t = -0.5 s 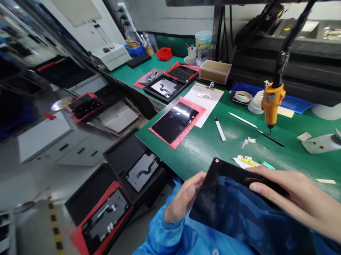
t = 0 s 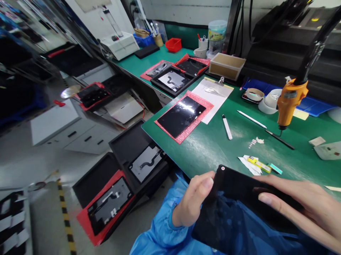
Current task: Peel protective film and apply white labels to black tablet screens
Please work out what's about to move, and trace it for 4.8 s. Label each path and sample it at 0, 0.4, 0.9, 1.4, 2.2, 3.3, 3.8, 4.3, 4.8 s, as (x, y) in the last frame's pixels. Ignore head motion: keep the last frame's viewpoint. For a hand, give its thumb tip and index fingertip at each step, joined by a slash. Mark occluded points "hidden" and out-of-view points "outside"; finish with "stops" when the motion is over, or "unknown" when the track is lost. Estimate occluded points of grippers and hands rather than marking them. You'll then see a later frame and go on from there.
black tablet screen with round sticker: (256, 221) (258, 223) (257, 225) (256, 231) (260, 246) (269, 224) (273, 230) stops
white wiping cloth: (249, 166) (249, 166) (249, 166) (252, 166) (255, 205) (230, 163) stops
left hand: (212, 175)/(215, 202) (211, 183)/(218, 207) (230, 200)/(228, 198) (230, 194)/(226, 195) (249, 217)/(243, 213) (212, 179)/(225, 202) (218, 196)/(208, 210) (215, 195)/(205, 209) (213, 192)/(203, 207)
right hand: (265, 198)/(248, 178) (266, 208)/(250, 183) (258, 208)/(241, 195) (240, 158)/(244, 161) (237, 187)/(241, 192) (280, 189)/(272, 183) (283, 192)/(297, 205) (280, 191)/(297, 204) (280, 192)/(295, 205)

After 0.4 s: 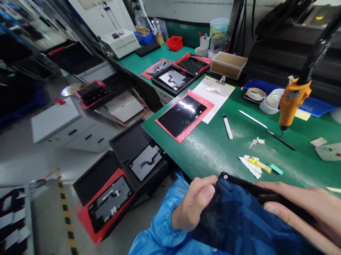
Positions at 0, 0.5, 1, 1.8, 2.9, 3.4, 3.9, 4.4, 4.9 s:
black tablet screen with round sticker: (258, 223) (257, 225) (256, 231) (260, 247) (270, 224) (274, 230) (273, 231) (273, 230) (269, 233)
white wiping cloth: (250, 167) (250, 167) (253, 166) (256, 206) (231, 163) stops
left hand: (212, 182)/(219, 206) (231, 200)/(229, 198) (231, 194)/(227, 194) (249, 217)/(244, 213) (213, 179)/(225, 201) (219, 196)/(209, 209) (216, 195)/(206, 209) (214, 192)/(204, 207) (213, 188)/(202, 206)
right hand: (267, 209)/(251, 183) (259, 209)/(242, 195) (241, 158)/(245, 161) (238, 188)/(241, 192) (282, 189)/(273, 183) (284, 192)/(298, 206) (281, 192)/(298, 205) (281, 193)/(296, 206) unknown

